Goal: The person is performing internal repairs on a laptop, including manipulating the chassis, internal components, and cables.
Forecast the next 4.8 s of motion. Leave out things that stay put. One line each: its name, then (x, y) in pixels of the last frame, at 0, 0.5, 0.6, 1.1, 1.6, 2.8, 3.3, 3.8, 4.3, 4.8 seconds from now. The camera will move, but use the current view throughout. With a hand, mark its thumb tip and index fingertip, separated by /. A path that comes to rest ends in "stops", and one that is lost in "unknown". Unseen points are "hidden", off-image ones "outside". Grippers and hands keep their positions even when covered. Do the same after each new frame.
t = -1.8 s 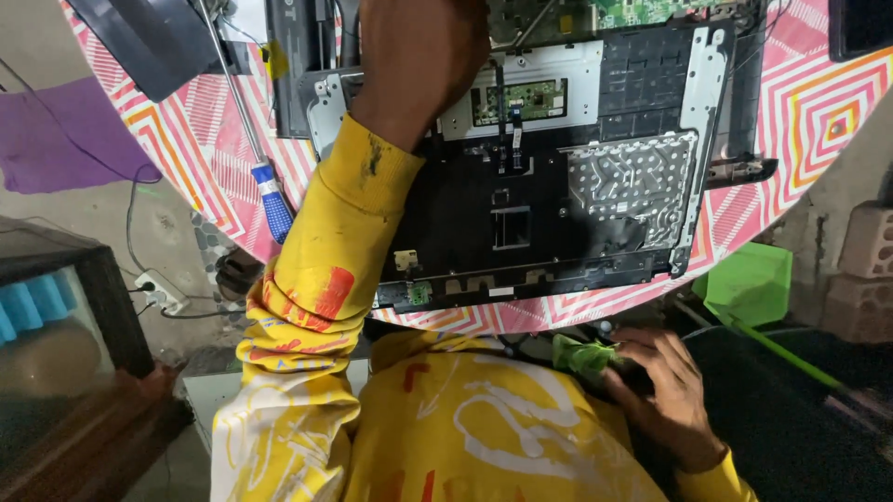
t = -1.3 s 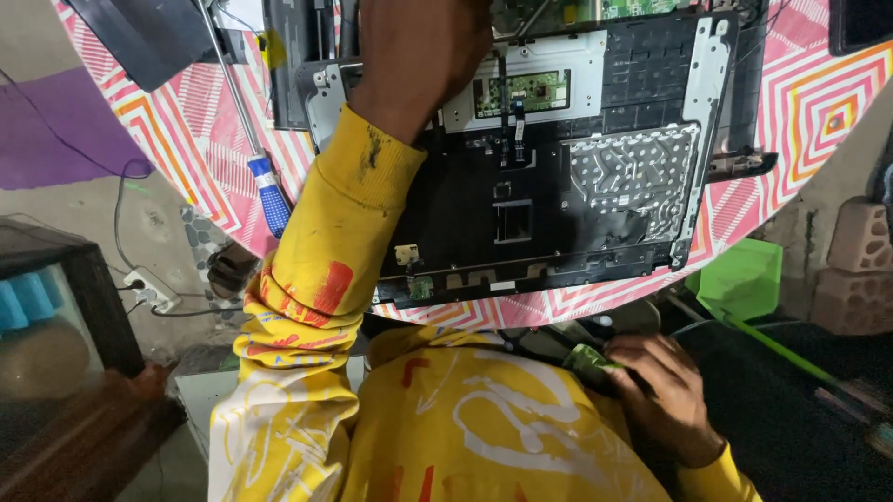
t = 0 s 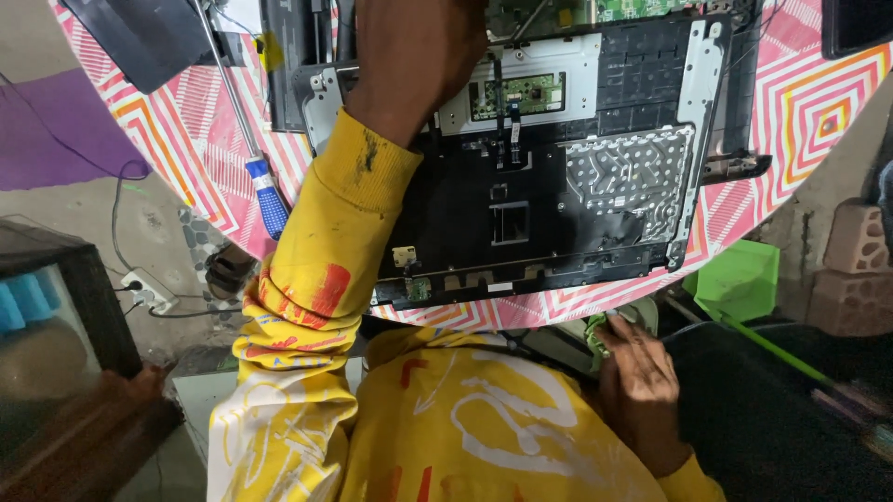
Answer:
left hand: (456, 3)/(472, 24) outside outside (452, 11)/outside (451, 17)/outside (450, 17)/outside (443, 7)/outside (443, 3)/outside (442, 12)/outside (448, 7)/outside
right hand: (616, 349)/(597, 333) (588, 340)/(585, 313) (577, 333)/(587, 312) (561, 349)/(568, 309) (567, 362)/(589, 307) (555, 354)/(590, 326) (559, 341)/(596, 325) (567, 344)/(596, 297) (562, 345)/(594, 292) (628, 329)/(603, 302)

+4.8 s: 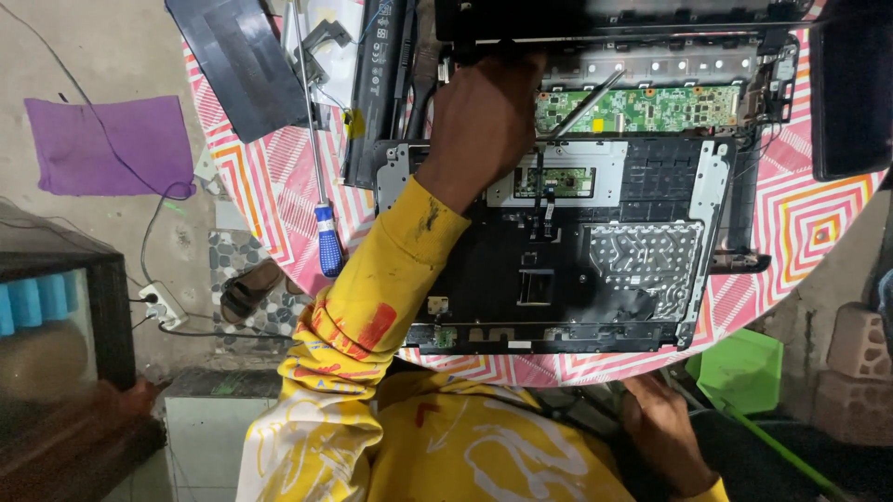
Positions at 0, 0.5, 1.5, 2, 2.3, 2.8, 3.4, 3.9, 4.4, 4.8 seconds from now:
crumpled green leaf: hidden hidden hidden hidden (626, 392) (630, 388) hidden hidden (637, 415) (639, 412)
left hand: (506, 106)/(530, 83) (497, 112)/(529, 89) (515, 92)/(526, 88) (520, 106)/(537, 83) (525, 101)/(537, 88) (531, 92)/(537, 88) (587, 93)/(583, 98) (680, 139)/(736, 119) (753, 171)/(761, 153) (757, 148)/(755, 163)
right hand: (635, 402)/(612, 372) (631, 396)/(621, 374) (625, 392)/(625, 375) (629, 389)/(629, 382) (639, 390)/(641, 382) (651, 393)/(654, 382) outside (735, 493)/(686, 452) (620, 445)/(642, 398) (623, 433)/(638, 398)

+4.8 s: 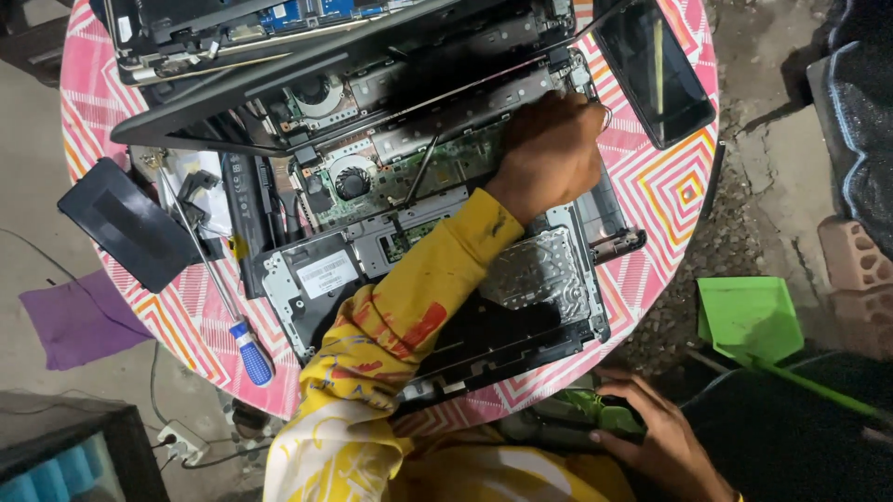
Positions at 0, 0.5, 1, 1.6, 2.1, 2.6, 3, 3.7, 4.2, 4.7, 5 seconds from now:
crumpled green leaf: (603, 411) (600, 411) (591, 405) (589, 393) (586, 389) (607, 395) (624, 401) (622, 410) (622, 414) (635, 373) (650, 280)
left hand: (569, 152)/(574, 164) (572, 98)/(578, 100) (560, 105)/(576, 95) (560, 107)/(572, 101) (560, 104)/(569, 104) (563, 109)/(567, 105) (560, 107)/(565, 100) (570, 106)/(566, 101) (564, 108)/(568, 103) (569, 106)/(567, 102) (562, 111)/(563, 104)
right hand: (595, 438)/(598, 398) (597, 435)/(598, 397) (596, 439)/(604, 416) (591, 418)/(594, 381) (573, 393)/(595, 378) (588, 398)/(591, 392) (625, 399)/(627, 401) (611, 419)/(613, 396) (625, 415)/(617, 401) (636, 366)/(642, 360) (643, 292)/(671, 253)

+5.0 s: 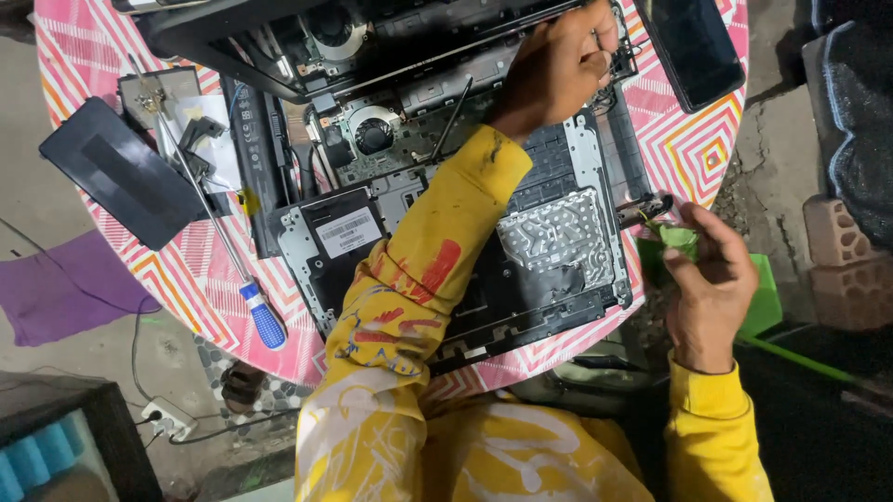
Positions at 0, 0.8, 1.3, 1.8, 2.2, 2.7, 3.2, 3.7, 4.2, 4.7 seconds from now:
crumpled green leaf: (677, 240) (643, 247) (632, 246) (665, 252) (668, 246) (561, 357) hidden hidden hidden hidden
left hand: (600, 59)/(604, 50) (593, 56)/(603, 47) (593, 55)/(602, 49) (593, 57)/(601, 49) (591, 58)/(601, 50) (590, 60)/(599, 51) (594, 58)/(604, 48) (600, 61)/(601, 48) (598, 40)/(612, 34) (591, 57)/(588, 64)
right hand: (668, 251)/(700, 211) (661, 259)/(667, 245) (654, 293)/(635, 248) (681, 268)/(677, 248) (669, 260)/(672, 233) (577, 332)/(560, 355) (551, 492)/(532, 495) (607, 485)/(577, 461) (628, 433)/(611, 398) (620, 378)/(599, 347)

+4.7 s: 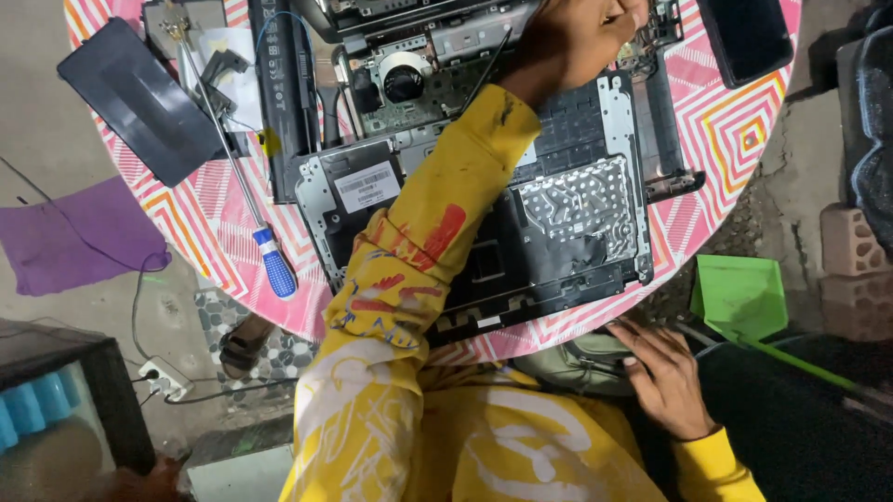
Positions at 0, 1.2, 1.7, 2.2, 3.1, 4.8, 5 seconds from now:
right hand: (631, 359)/(611, 326) (625, 358)/(636, 312) (629, 352)/(635, 318) (612, 325)/(620, 318) (595, 361)/(593, 362) unknown

